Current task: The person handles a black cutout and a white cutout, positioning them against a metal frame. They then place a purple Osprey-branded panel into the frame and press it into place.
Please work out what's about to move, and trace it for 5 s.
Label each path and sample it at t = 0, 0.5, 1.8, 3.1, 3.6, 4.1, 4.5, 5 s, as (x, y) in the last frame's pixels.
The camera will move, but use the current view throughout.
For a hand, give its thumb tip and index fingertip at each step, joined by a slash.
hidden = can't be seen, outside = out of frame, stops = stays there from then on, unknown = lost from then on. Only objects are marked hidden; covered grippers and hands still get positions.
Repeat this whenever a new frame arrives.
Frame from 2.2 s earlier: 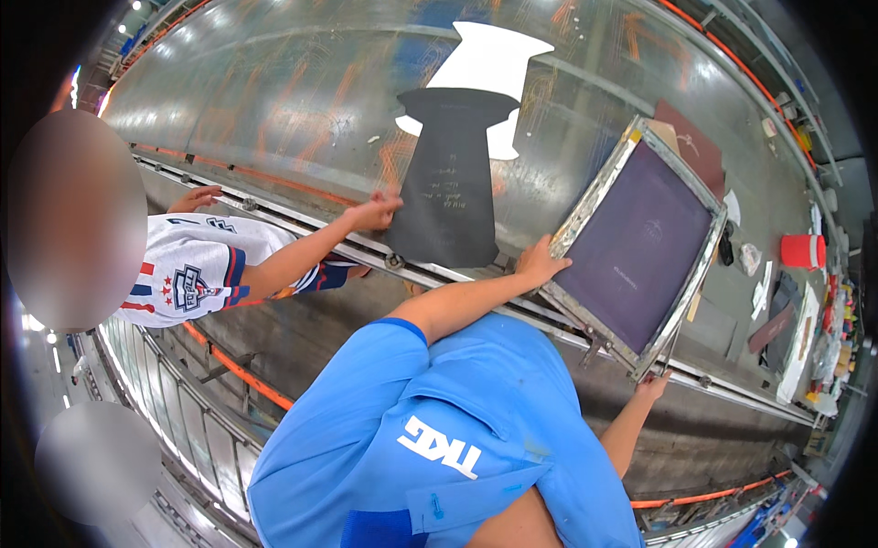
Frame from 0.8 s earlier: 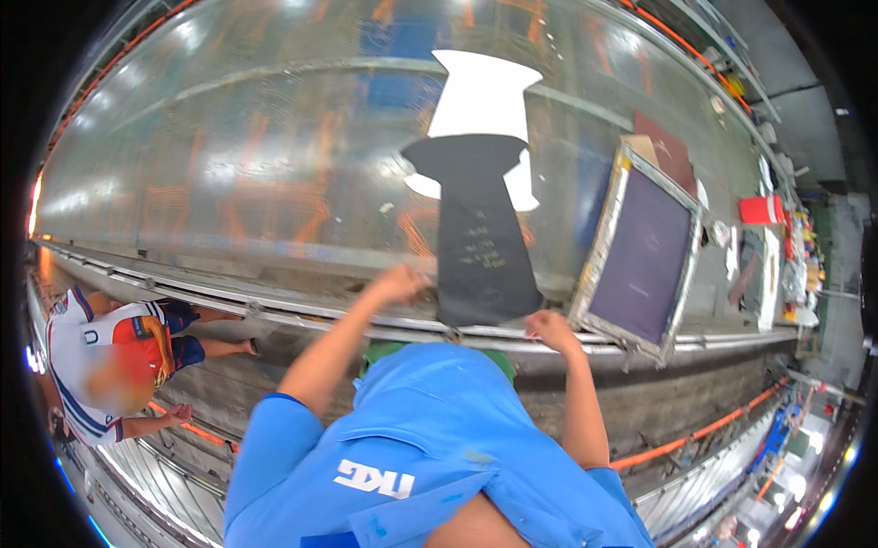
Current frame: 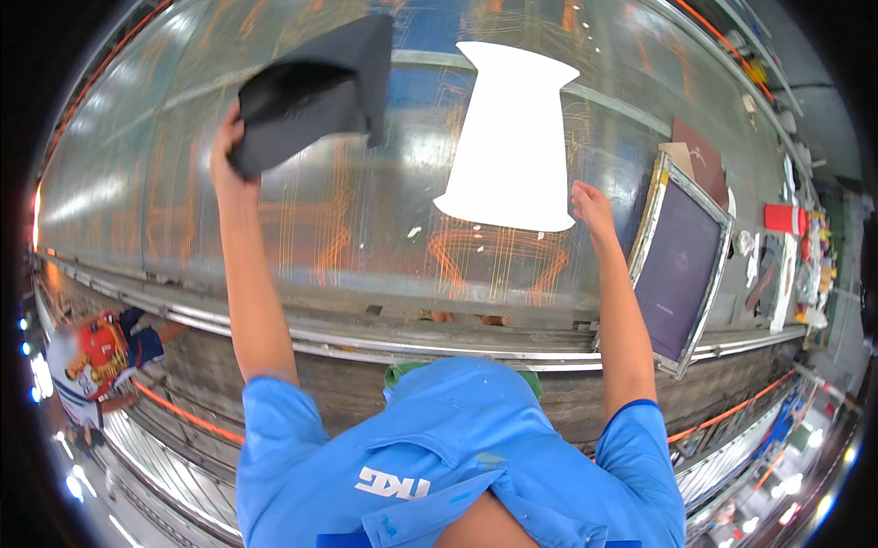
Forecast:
black cutout with handwriting: (313, 96) (303, 176) stops
white cutout: (510, 140) (515, 141) (522, 165) (567, 351) (494, 400) (494, 398) (495, 398) (498, 378)
left hand: (241, 130)/(244, 109) (280, 243)/(262, 232) (474, 153)/(472, 149) (471, 377)/(487, 375) (440, 379)/(455, 371) (427, 363)/(447, 356) (438, 369)/(450, 357) (442, 370)/(453, 356)
right hand: (573, 187)/(572, 185) (565, 185)/(566, 188) (567, 191)/(566, 185) (571, 383)/(582, 368) (523, 393)/(530, 383) (526, 401)/(535, 384) (535, 397)/(540, 379) (540, 385)/(540, 374)

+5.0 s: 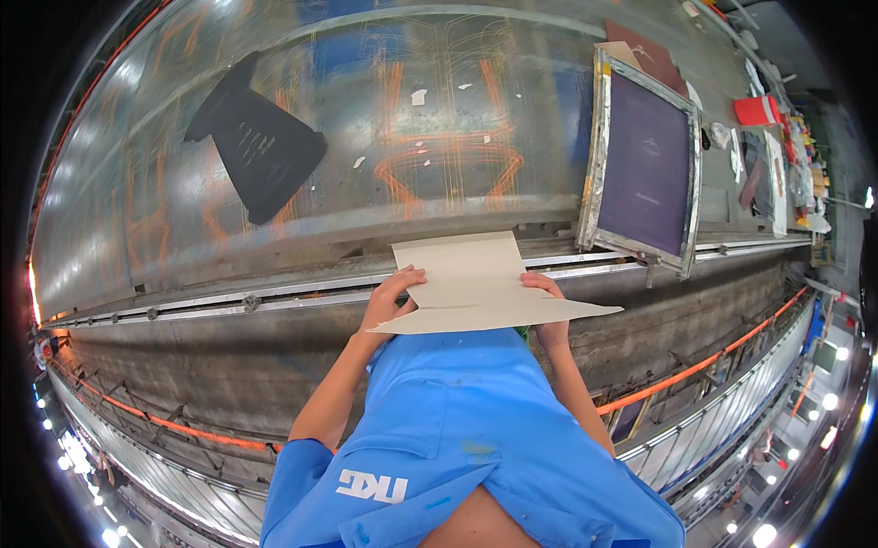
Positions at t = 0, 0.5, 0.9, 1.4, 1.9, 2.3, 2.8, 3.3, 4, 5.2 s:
white cutout: (469, 285) (465, 215) (452, 171) (499, 177) (455, 192) stops
left hand: (416, 299)/(423, 280) (418, 231)/(409, 233) (413, 202)/(398, 195) (456, 220)/(444, 214) (414, 240)/(405, 239) (402, 238)/(394, 245) (399, 233)/(388, 239) (411, 216)/(402, 222) (406, 213)/(395, 219) (395, 211)/(387, 224)
right hand: (527, 295)/(524, 284) (518, 228)/(519, 227) (499, 189)/(505, 187) (542, 213)/(547, 210) (507, 230)/(511, 213) (498, 228)/(506, 216) (493, 209)/(501, 214) (504, 211)/(510, 215) (499, 202)/(508, 211) (492, 201)/(500, 211)

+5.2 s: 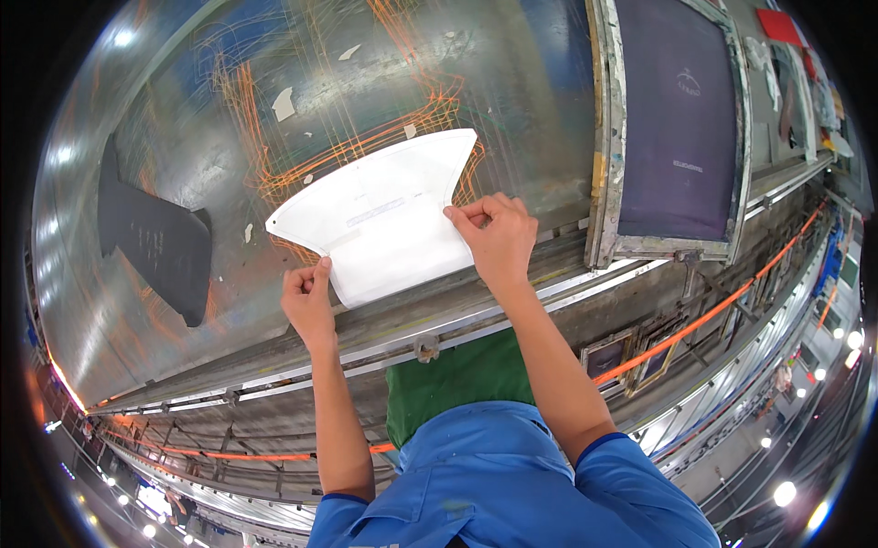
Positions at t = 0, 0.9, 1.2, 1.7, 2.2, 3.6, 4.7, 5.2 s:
left hand: (325, 261)/(322, 279) (339, 262)/(333, 279) (347, 257)/(342, 274) (350, 252)/(347, 270) (348, 254)/(344, 271) (315, 257)/(312, 270) (323, 263)/(321, 279) (335, 264)/(329, 280)
right hand: (449, 213)/(465, 223) (466, 213)/(481, 219) (476, 205)/(493, 210) (481, 199)/(497, 207) (477, 203)/(494, 209) (440, 212)/(458, 222) (451, 219)/(465, 226) (458, 218)/(474, 223)

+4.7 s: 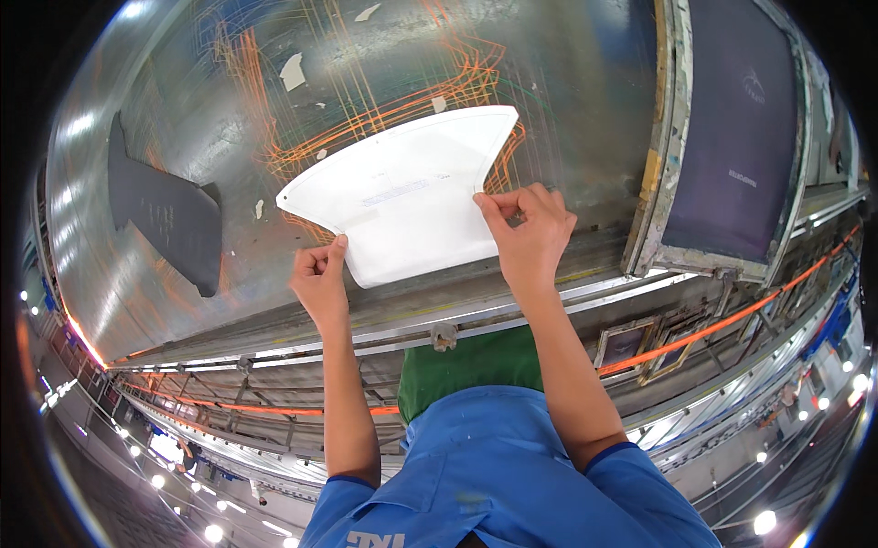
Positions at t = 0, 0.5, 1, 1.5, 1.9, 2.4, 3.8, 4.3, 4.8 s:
left hand: (340, 239)/(338, 254) (353, 241)/(346, 256) (367, 233)/(339, 232) (371, 224)/(307, 178) (374, 227)/(315, 185) (372, 235)/(364, 242) (375, 230)/(346, 219) (411, 207)/(385, 154) (392, 205)/(372, 156)
right hand: (481, 202)/(496, 211) (489, 201)/(506, 209) (501, 188)/(485, 152) (502, 190)/(447, 158) (487, 195)/(455, 150) (461, 205)/(464, 147) (463, 210)/(463, 152) (447, 215)/(450, 160) (405, 186)/(424, 109)

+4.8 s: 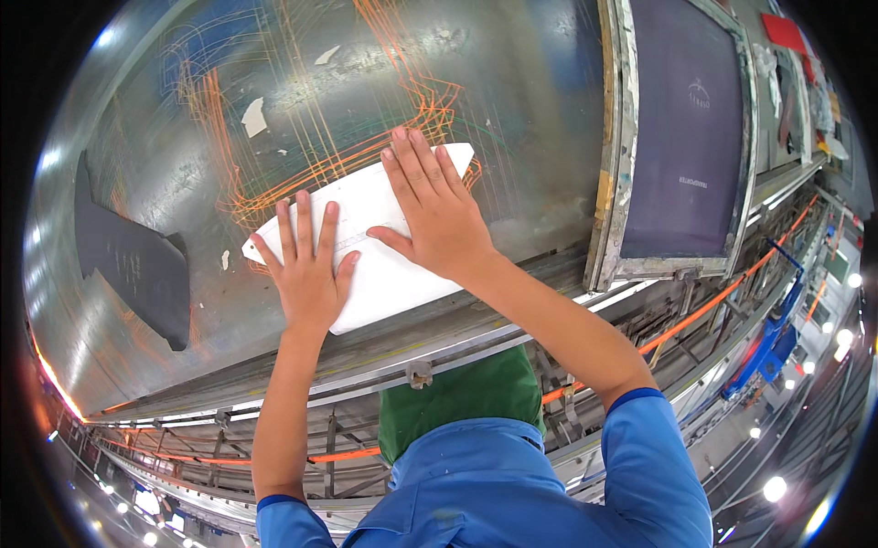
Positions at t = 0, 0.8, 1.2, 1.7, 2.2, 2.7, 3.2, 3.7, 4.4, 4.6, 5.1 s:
white cutout: (373, 236) (369, 232) (378, 235) (377, 234) (379, 232) (380, 228) (379, 228) (379, 229) (396, 226) (404, 222) (395, 227)
left hand: (356, 248)/(335, 200) (364, 248)/(335, 208) (379, 254)/(342, 212) (392, 264)/(339, 221) (391, 262)/(349, 221) unknown
right hand: (369, 229)/(385, 151) (382, 220)/(406, 161) (408, 226)/(417, 176) (446, 241)/(453, 233) (444, 214)/(462, 213) (442, 201)/(461, 210) (440, 203)/(459, 212) (441, 200)/(461, 209) (462, 193)/(483, 206) stops

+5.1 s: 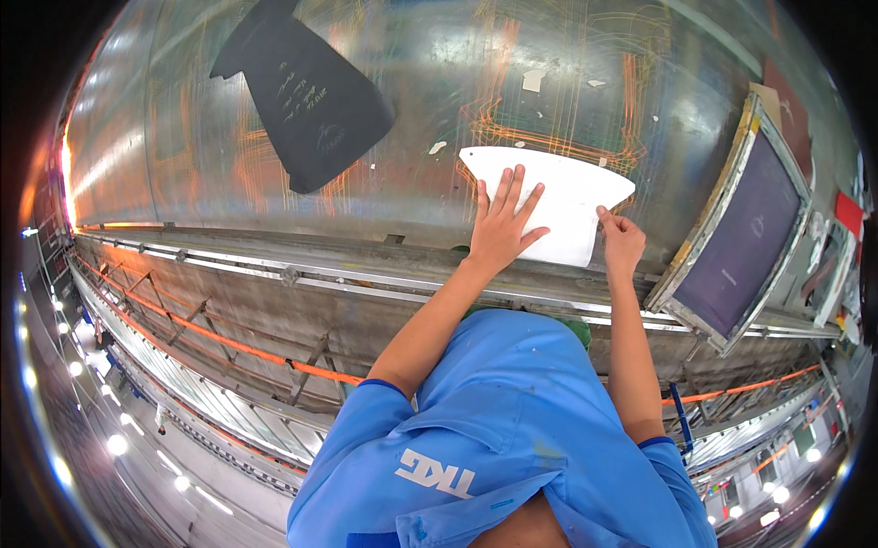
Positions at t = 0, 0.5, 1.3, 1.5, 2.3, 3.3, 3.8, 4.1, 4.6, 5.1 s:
left hand: (548, 231)/(542, 185) (549, 229)/(544, 182) (537, 225)/(533, 177) (530, 222)/(527, 175) (526, 225)/(521, 177) unknown
right hand: (599, 208)/(603, 225) (601, 205)/(605, 221) (607, 211)/(601, 223) (580, 244)/(586, 246) (574, 231)/(586, 219) (549, 221)/(557, 181) (550, 222)/(557, 183) unknown

